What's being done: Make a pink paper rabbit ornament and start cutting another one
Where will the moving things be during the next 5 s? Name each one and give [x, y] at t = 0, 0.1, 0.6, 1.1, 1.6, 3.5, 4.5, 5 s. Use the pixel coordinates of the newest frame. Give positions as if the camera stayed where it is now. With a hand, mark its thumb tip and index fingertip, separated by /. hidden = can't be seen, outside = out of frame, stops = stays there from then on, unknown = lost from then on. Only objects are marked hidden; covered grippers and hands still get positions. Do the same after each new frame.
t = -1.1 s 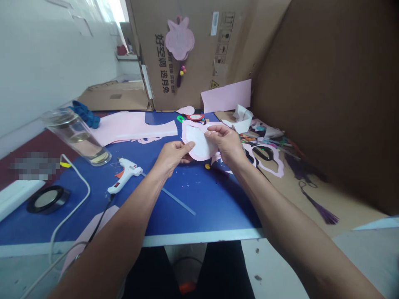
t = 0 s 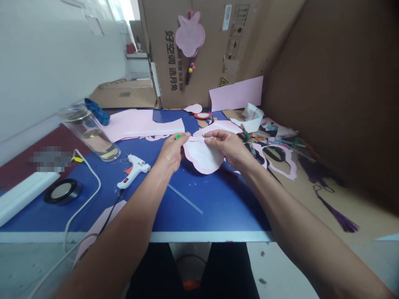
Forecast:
pink and white paper ornament with green loop and beads: [204, 154] [204, 155] [201, 151] [203, 149] [201, 147] [178, 106] [161, 147] [165, 163]
white hot glue gun with glue stick: [137, 167] [137, 167] [137, 167] [137, 167] [137, 167] [153, 170] [169, 193] [173, 176]
left hand: [192, 133]/[189, 137] [192, 134]/[189, 138] [189, 135]/[188, 139] [187, 135]/[188, 138] [186, 135]/[186, 137] [166, 92]/[165, 91] [145, 141]/[144, 139] [151, 164]/[150, 156]
right hand: [203, 141]/[205, 137] [204, 141]/[206, 137] [205, 139]/[207, 137] [208, 135]/[210, 135] [215, 130]/[214, 133] [133, 183]/[135, 184] [170, 215]/[177, 204] [166, 182]/[166, 189]

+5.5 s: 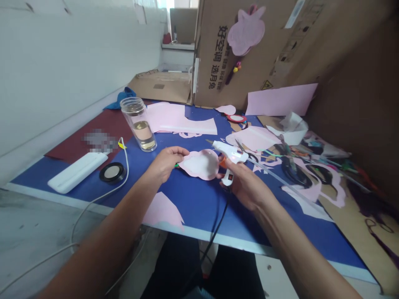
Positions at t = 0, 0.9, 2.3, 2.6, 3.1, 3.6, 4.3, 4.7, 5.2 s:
pink and white paper ornament with green loop and beads: [201, 164] [203, 164] [200, 168] [200, 169] [200, 169] [200, 171] [202, 175] stops
white hot glue gun with glue stick: [231, 155] [227, 148] [218, 148] stops
left hand: [185, 161]/[189, 155] [190, 155]/[193, 150] [192, 163]/[195, 156] [194, 163]/[195, 155] [195, 159]/[194, 155] [195, 161]/[195, 156] [196, 165]/[199, 159] [196, 163]/[199, 159] [197, 161]/[199, 159]
right hand: [222, 157]/[218, 159] [221, 153]/[216, 157] [214, 151]/[209, 154] [214, 151]/[208, 155] [216, 152]/[210, 156] [214, 153]/[209, 155] stops

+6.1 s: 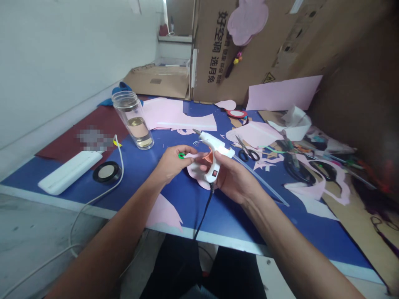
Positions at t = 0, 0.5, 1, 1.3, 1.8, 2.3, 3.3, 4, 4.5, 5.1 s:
white hot glue gun with glue stick: [216, 147] [215, 147] [220, 155] [224, 171] [215, 172] [214, 171] [214, 171] [213, 171] [215, 171] [219, 172]
right hand: [213, 151]/[204, 157] [212, 151]/[204, 156] [214, 161]/[210, 167] [218, 176]/[219, 191] [209, 177]/[210, 193] [209, 175]/[206, 187] [209, 175]/[205, 186] [208, 176]/[205, 187] [210, 176]/[207, 187] [214, 174]/[212, 191]

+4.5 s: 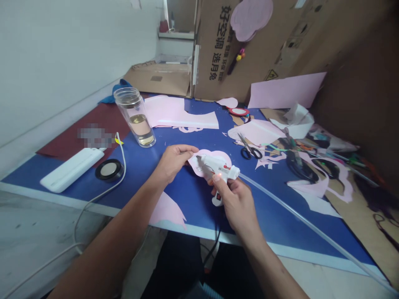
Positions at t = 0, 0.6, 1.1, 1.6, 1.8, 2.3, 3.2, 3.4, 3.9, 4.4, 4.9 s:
pink and white paper ornament with green loop and beads: [207, 165] [207, 166] [206, 170] [205, 170] [198, 156] [181, 115] [245, 107] [246, 131] [270, 146] [268, 155] [266, 159]
white hot glue gun with glue stick: [219, 168] [223, 169] [239, 174] [240, 172] [242, 169] [213, 159] [176, 150] stops
left hand: [195, 153]/[199, 151] [195, 154]/[198, 151] [196, 155]/[195, 150] [198, 155]/[195, 151] [187, 146]/[184, 143] [167, 96]/[167, 90] [241, 79]/[244, 70] [249, 103]/[245, 96] [279, 115]/[263, 119] [272, 127]/[260, 133] [278, 134]/[263, 137]
right hand: [214, 173]/[210, 184] [218, 171]/[215, 188] [234, 178]/[227, 189] [235, 177]/[227, 179] [241, 171]/[233, 173] [207, 166]/[209, 160] unknown

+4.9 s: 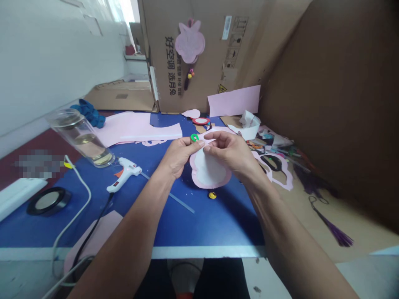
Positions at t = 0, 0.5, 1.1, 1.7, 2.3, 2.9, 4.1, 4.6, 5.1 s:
pink and white paper ornament with green loop and beads: [209, 166] [212, 168] [208, 162] [208, 167] [209, 166] [208, 165] [207, 167] [208, 167] [214, 157]
left hand: [211, 143]/[205, 146] [211, 144]/[206, 147] [205, 140]/[200, 146] [208, 145]/[202, 149] [207, 145]/[201, 150] [203, 142]/[199, 148] [207, 143]/[196, 152] [209, 142]/[196, 153] [211, 144]/[202, 152]
right hand: [203, 148]/[204, 139] [203, 150]/[206, 140] [205, 151]/[208, 138] [201, 152]/[204, 140] [208, 141]/[210, 136] [204, 151]/[206, 142] [200, 151]/[203, 143] [203, 145]/[207, 141] [213, 138]/[216, 140]

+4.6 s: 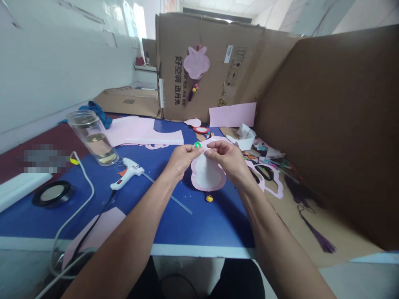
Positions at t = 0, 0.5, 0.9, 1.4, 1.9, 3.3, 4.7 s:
pink and white paper ornament with green loop and beads: [208, 170] [213, 162] [213, 165] [216, 162] [216, 162] [208, 153] [205, 133]
left hand: [209, 148]/[197, 157] [211, 150]/[202, 157] [212, 156]/[203, 161] stops
right hand: [204, 150]/[208, 147] [213, 145]/[215, 147] [213, 146]/[218, 141] [218, 143]/[224, 138] [219, 143]/[224, 137] [213, 145]/[217, 141] [205, 150]/[208, 143]

